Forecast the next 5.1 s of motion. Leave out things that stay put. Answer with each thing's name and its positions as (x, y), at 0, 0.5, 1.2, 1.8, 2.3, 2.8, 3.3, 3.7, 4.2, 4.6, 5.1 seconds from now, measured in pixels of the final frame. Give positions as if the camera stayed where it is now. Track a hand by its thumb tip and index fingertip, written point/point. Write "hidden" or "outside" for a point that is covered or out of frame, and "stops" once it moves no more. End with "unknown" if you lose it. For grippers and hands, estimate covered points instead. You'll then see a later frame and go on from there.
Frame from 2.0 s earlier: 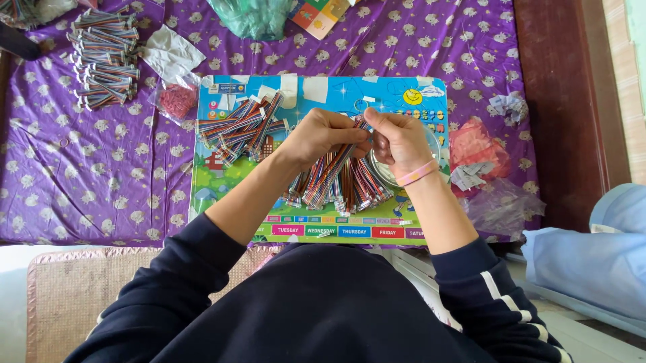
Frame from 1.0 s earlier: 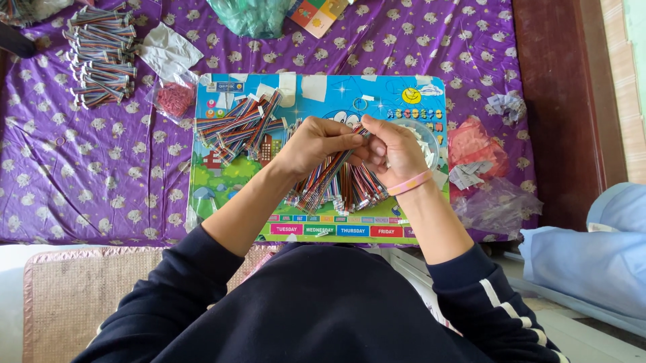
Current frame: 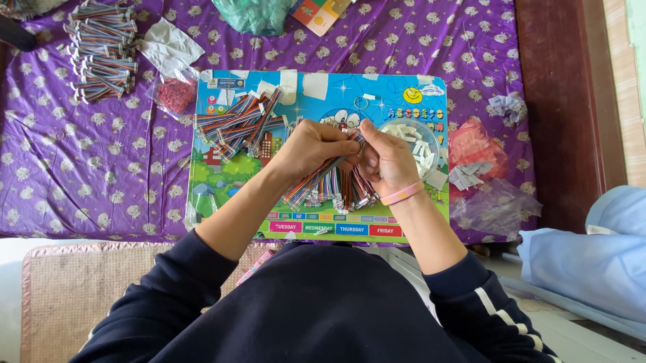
multicolored wire harness: (323, 170) (323, 171) (319, 172) (314, 160) (313, 152) (311, 152) (310, 154) (310, 154) (311, 155) (311, 158) (311, 161)
handful of white plastic connectors: hidden (380, 164) (379, 170) (393, 161) (397, 157) (395, 157) (395, 161) (394, 163) (393, 162) hidden hidden
left hand: (358, 145)/(357, 150) (354, 145)/(355, 149) (354, 158)/(357, 162) (353, 153)/(353, 156) (352, 151)/(352, 152) (350, 151)/(350, 153) (349, 155)/(351, 158) (349, 155)/(349, 158) (351, 155)/(350, 158) (353, 150)/(352, 157) (353, 157)/(353, 163)
right hand: (363, 120)/(372, 157) (373, 116)/(348, 129) (362, 143)/(355, 146) (366, 145)/(358, 137) (372, 143)/(363, 131) (372, 142)/(363, 132) (369, 146)/(361, 138) (369, 148)/(361, 140) (365, 146)/(360, 139) (365, 146)/(363, 139) (363, 155)/(360, 149)

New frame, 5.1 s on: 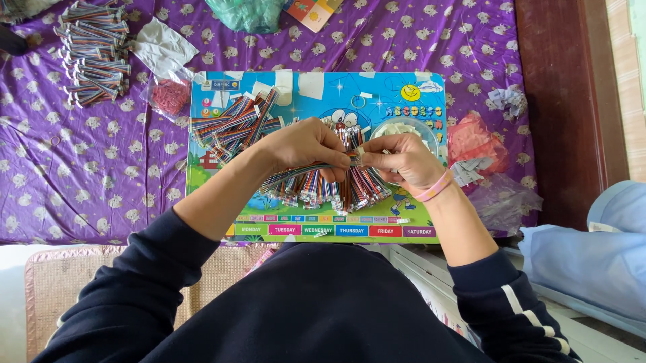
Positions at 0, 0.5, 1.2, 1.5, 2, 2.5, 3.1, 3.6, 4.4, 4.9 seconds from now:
multicolored wire harness: (308, 167) (310, 167) (308, 164) (313, 154) (296, 149) (226, 113) stops
multicolored wire harness: hidden hidden hidden hidden hidden hidden hidden (326, 114) (334, 171) (339, 179)
small white plastic connector: (359, 155) (358, 153) (357, 155) (364, 149) (344, 152) hidden hidden hidden hidden hidden
left hand: (351, 162)/(351, 168) (352, 161)/(352, 167) (346, 160)/(349, 170) (349, 152)/(347, 164) (340, 157)/(336, 166) (336, 177)/(315, 173) (328, 176)/(321, 166) (348, 154)/(342, 169) (360, 134)/(359, 146) (360, 153)/(355, 162)
right hand: (362, 159)/(358, 153) (358, 155)/(357, 151) (354, 159)/(356, 154) (363, 149)/(363, 145) (350, 153)/(351, 149) (382, 123)/(368, 136) (331, 178)/(327, 187) (342, 165)/(342, 169) (365, 133)/(369, 159) (361, 127)/(359, 138)

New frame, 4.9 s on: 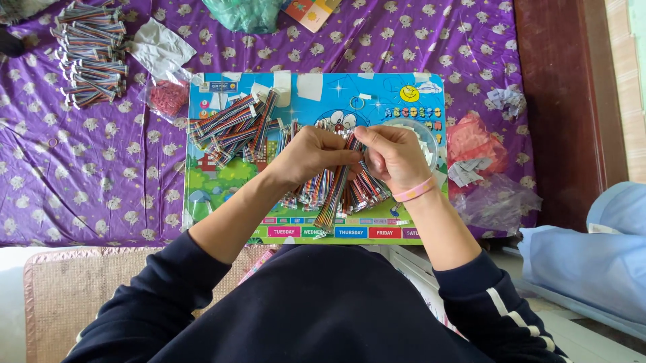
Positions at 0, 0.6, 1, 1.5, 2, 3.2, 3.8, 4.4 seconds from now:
right hand: (360, 131)/(357, 142) (356, 139)/(356, 140) (359, 137)/(357, 142) (362, 133)/(366, 151) (361, 127)/(375, 162) (360, 126)/(371, 169) (349, 133)/(347, 145) (347, 131)/(347, 143)

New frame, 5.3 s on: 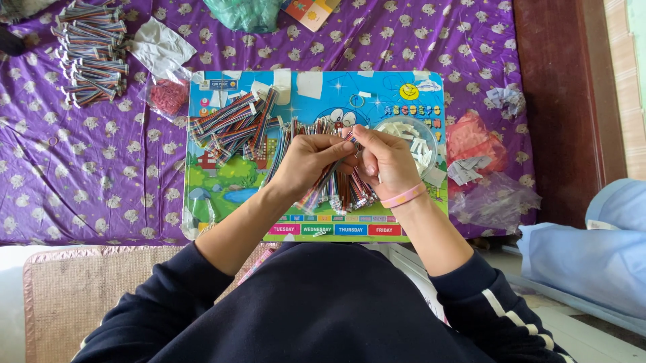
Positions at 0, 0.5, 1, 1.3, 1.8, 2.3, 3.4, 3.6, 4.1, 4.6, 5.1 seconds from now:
multicolored wire harness: (321, 176) (320, 178) (319, 180) (312, 176) (309, 175) (307, 173) (305, 177) (303, 178) (302, 171) stops
handful of white plastic connectors: hidden (377, 166) (384, 177) (391, 174) (390, 174) (394, 179) hidden hidden hidden hidden hidden
left hand: (352, 146)/(356, 150) (350, 156)/(352, 160) (353, 165)/(357, 166) (348, 169)/(350, 171) (345, 170)/(349, 168) (346, 169)/(349, 169) (345, 168)/(346, 178) (343, 168)/(346, 177) (344, 160)/(346, 165) (340, 149)/(342, 160) (339, 148)/(342, 160)
right hand: (353, 119)/(364, 159) (362, 148)/(352, 138) (358, 162)/(351, 154) (364, 158)/(356, 151) (365, 158)/(355, 150) (362, 163)/(356, 153) (353, 164)/(354, 160) (351, 164)/(351, 161) (352, 160)/(351, 157) (355, 162)/(355, 157) (356, 165)/(353, 159)

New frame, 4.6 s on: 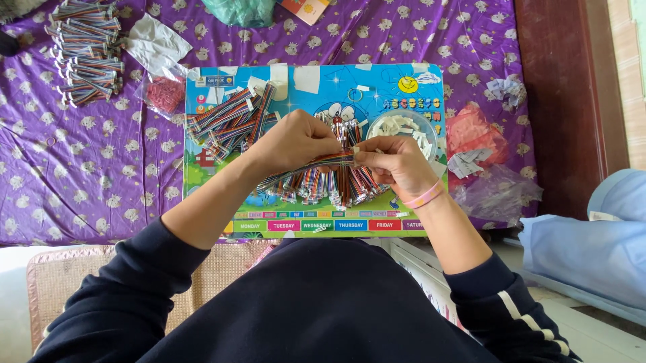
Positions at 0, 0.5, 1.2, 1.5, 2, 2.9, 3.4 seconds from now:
multicolored wire harness: (306, 165) (304, 168) (307, 170) (304, 168) (302, 169) (302, 155) (305, 149)

